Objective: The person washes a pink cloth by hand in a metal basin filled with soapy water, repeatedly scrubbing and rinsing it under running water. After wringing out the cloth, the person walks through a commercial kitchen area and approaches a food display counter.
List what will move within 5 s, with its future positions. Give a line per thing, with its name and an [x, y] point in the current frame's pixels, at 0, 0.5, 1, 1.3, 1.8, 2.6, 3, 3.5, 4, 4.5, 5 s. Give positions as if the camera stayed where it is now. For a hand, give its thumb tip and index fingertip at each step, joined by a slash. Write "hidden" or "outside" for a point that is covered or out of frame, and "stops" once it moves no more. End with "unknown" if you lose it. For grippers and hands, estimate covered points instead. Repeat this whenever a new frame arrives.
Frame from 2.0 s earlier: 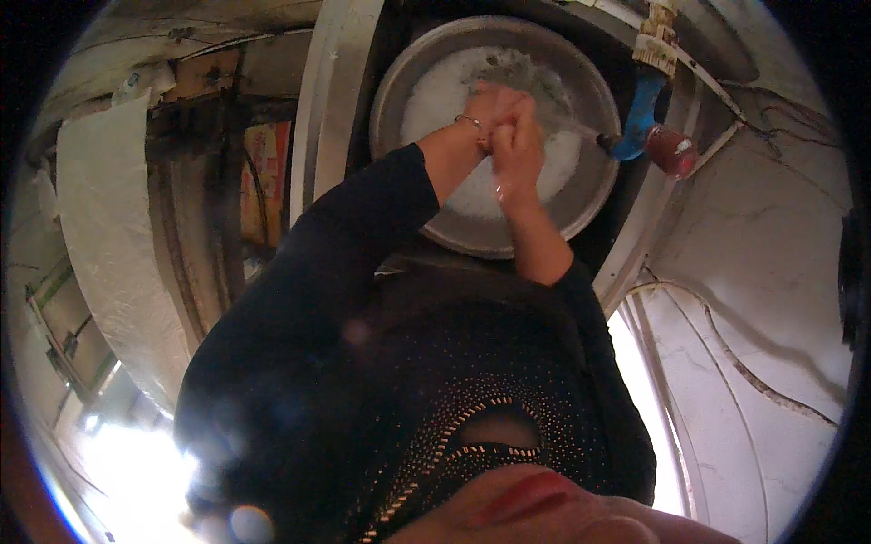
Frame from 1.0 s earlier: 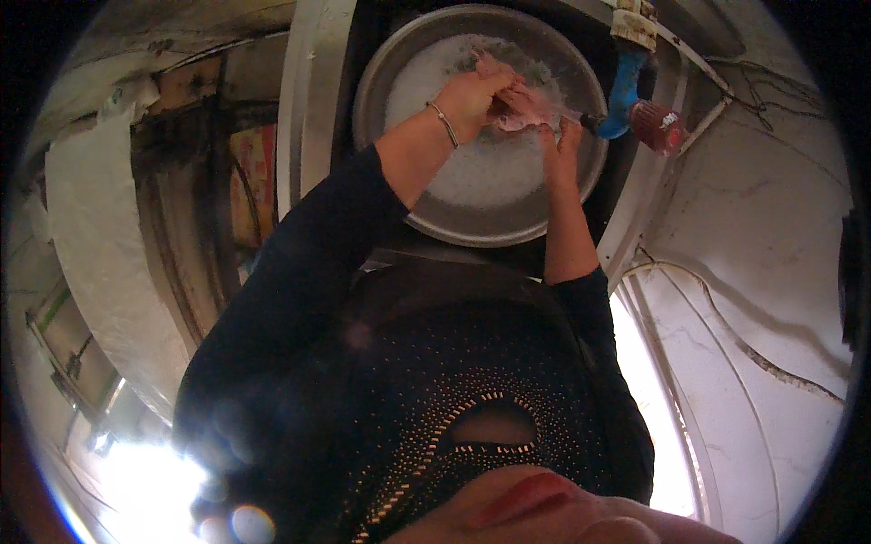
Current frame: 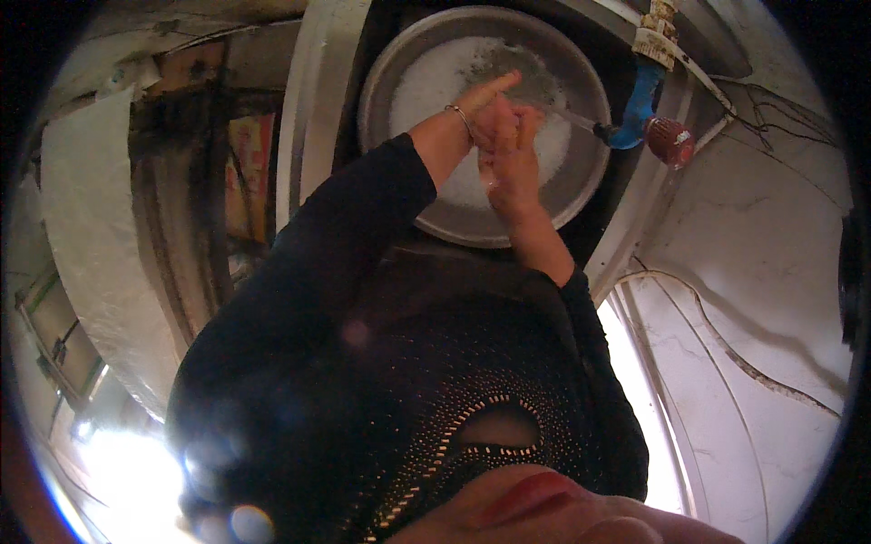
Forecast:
pink cloth: [495, 120] [514, 111] [527, 127] [508, 103] [530, 86] [504, 106] [523, 101] [522, 113] [527, 106] [518, 118] [509, 115]
left hand: [513, 76]/[535, 107] [503, 79]/[520, 84] [527, 97]/[533, 107] [486, 57]/[497, 64] [503, 44]/[531, 48] [510, 79]/[517, 78] [491, 62]/[505, 66] [514, 65]/[537, 86] [515, 58]/[523, 64] [523, 92]/[528, 101] [512, 85]/[520, 97]
right hand: [491, 132]/[504, 100] [527, 113]/[532, 94] [543, 105]/[544, 97] [536, 110]/[529, 101] [556, 104]/[544, 95] [502, 104]/[518, 96] [557, 100]/[545, 94] [546, 105]/[534, 88] [561, 113]/[549, 100] [515, 104]/[523, 92] [514, 112]/[519, 102]

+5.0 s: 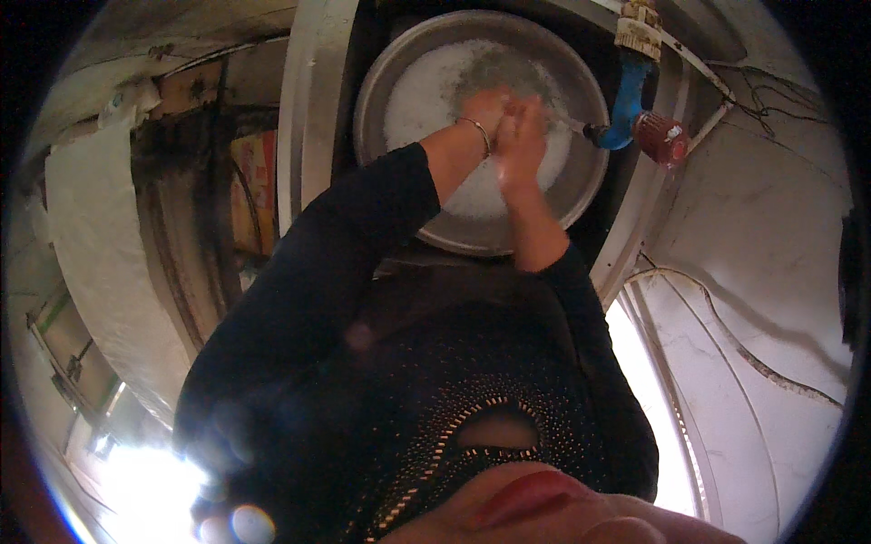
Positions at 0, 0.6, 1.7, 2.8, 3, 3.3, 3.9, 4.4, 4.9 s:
pink cloth: [504, 120] [518, 97] [519, 128] hidden hidden [532, 113] [539, 118] [507, 113] [514, 127]
left hand: [505, 89]/[514, 100] [474, 49]/[502, 59] [522, 97]/[536, 114] [533, 134]/[535, 115] [536, 154]/[545, 126] [518, 71]/[528, 80] [525, 72]/[540, 81] [506, 64]/[531, 91] [519, 98]/[532, 104]
right hand: [507, 116]/[512, 105] [550, 106]/[549, 90] [526, 100]/[511, 83] [532, 105]/[516, 96] [530, 114]/[515, 109] [560, 118]/[552, 108] [577, 105]/[551, 93] [505, 132]/[515, 95] [516, 110]/[521, 99]

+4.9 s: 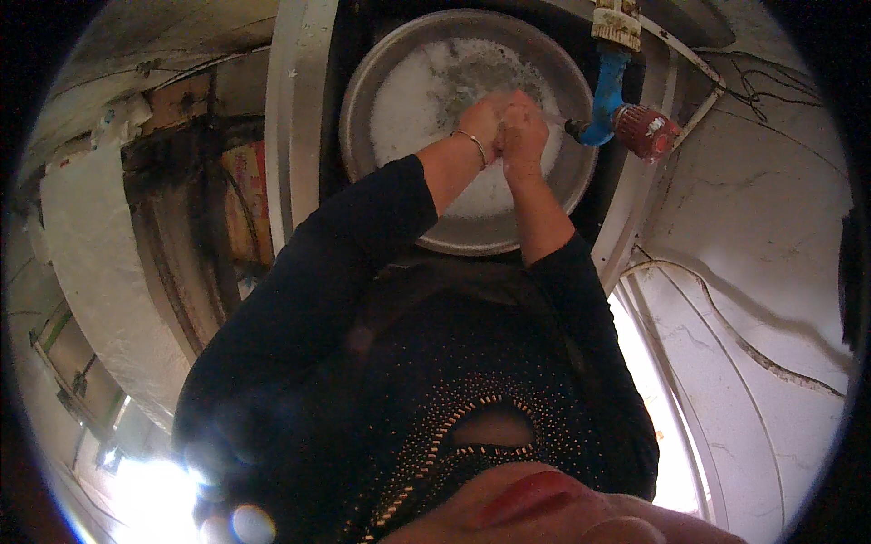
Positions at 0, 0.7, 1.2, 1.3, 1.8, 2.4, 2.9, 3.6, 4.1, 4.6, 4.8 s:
pink cloth: [501, 125] [512, 95] [527, 113] [533, 112] [522, 103] [506, 99] [531, 119] [498, 165] [486, 165] [471, 165] [482, 155]
left hand: [505, 96]/[518, 102] [498, 53]/[516, 67] [508, 57]/[550, 86] [508, 52]/[553, 84] [500, 46]/[546, 78] [476, 46]/[523, 67] [520, 69]/[553, 99] [498, 131]/[501, 124] [509, 240]/[515, 236] [456, 116]/[461, 111] [483, 154]/[492, 146]
right hand: [501, 108]/[506, 97] [627, 142]/[629, 112] [639, 164]/[666, 106] [635, 158]/[662, 99] [636, 143]/[663, 91] [627, 132]/[652, 83] [626, 124]/[657, 91] [510, 141]/[499, 123] [490, 169]/[476, 165] [506, 182]/[512, 122] [508, 168]/[480, 138]

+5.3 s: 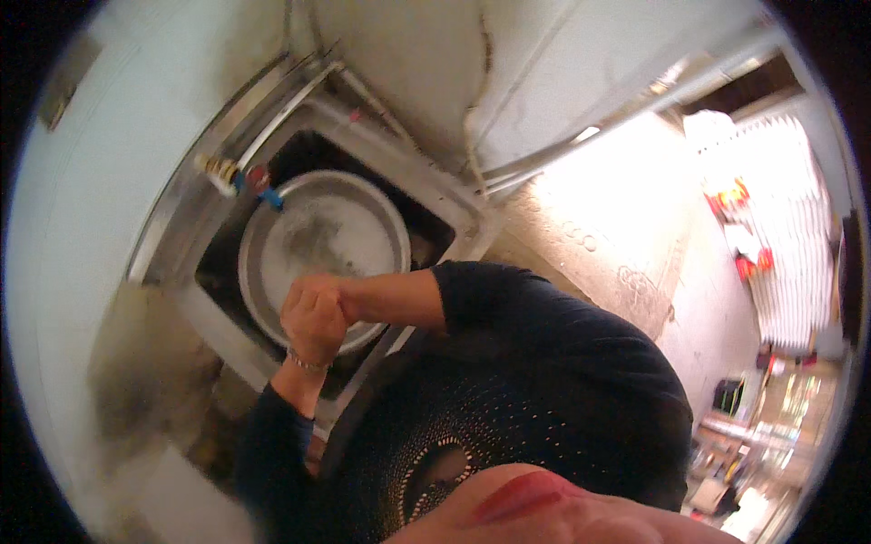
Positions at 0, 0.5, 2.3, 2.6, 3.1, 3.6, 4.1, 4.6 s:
pink cloth: hidden hidden [713, 380] [722, 353] [741, 327] [759, 351] [778, 330] [782, 343]
left hand: [334, 295]/[338, 294] [353, 367]/[357, 364] [717, 378]/[713, 380] [723, 342]/[721, 343] [737, 291]/[738, 296] [757, 339]/[752, 345] [781, 328]/[780, 331] [788, 330]/[785, 334]
right hand: [296, 289]/[285, 303] [267, 299]/[264, 308] [714, 390]/[716, 382] [726, 367]/[728, 361] [755, 343]/[752, 337] [764, 341]/[764, 344] [775, 333]/[774, 332] [784, 349]/[781, 344]

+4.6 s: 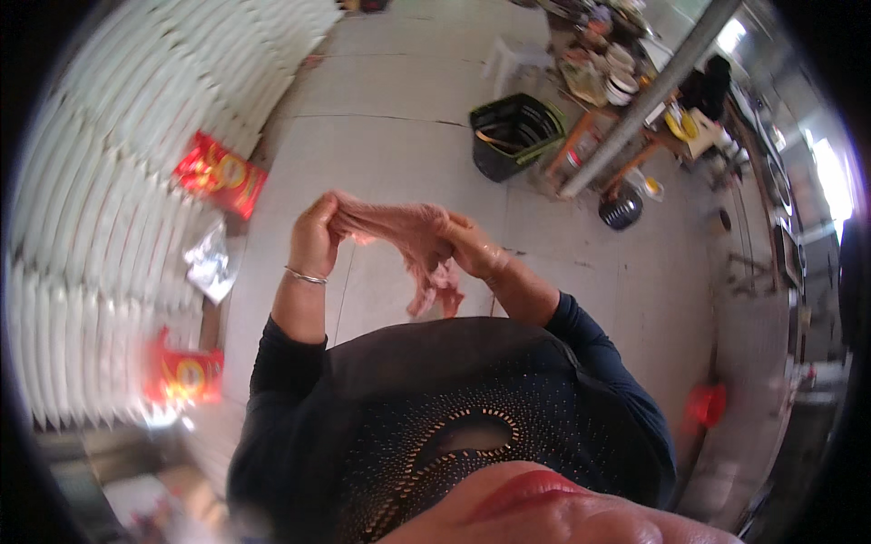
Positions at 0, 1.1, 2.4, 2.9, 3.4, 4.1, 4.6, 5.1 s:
pink cloth: [411, 238] [404, 2] outside outside outside outside outside outside
left hand: [327, 194]/[354, 202] outside outside outside outside outside outside outside
right hand: [440, 221]/[414, 222] outside outside outside outside outside outside outside

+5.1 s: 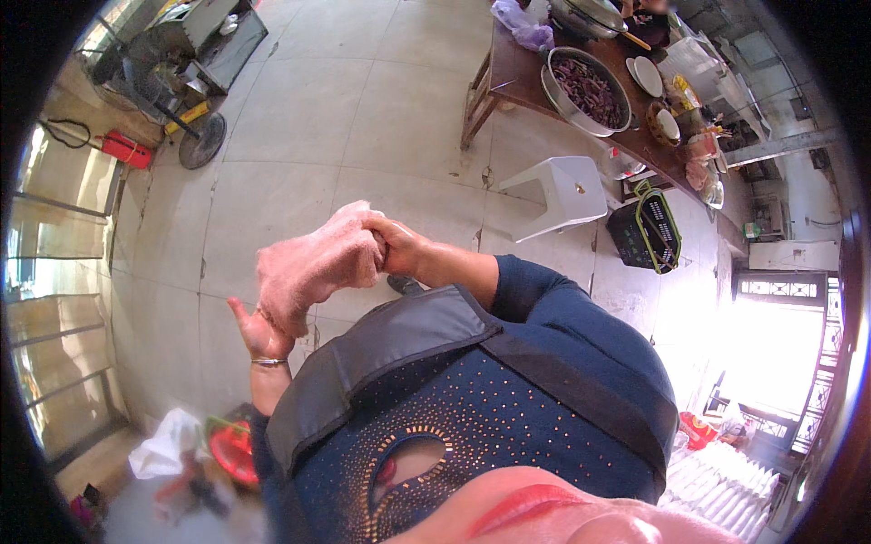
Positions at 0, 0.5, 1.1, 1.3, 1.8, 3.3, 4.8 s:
pink cloth: [318, 264] [264, 177] [255, 227] [259, 238] [294, 261] [311, 235] [300, 263]
left hand: [250, 291]/[283, 275] [217, 248]/[201, 203] [176, 277]/[178, 255] [201, 282]/[205, 265] [216, 290]/[233, 276] [304, 281]/[304, 246] [235, 253]/[247, 252]
right hand: [361, 217]/[351, 225] [361, 131]/[332, 126] [319, 150]/[304, 134] [317, 146]/[306, 155] [330, 175]/[317, 197] [337, 195]/[282, 236] [317, 258]/[315, 266]

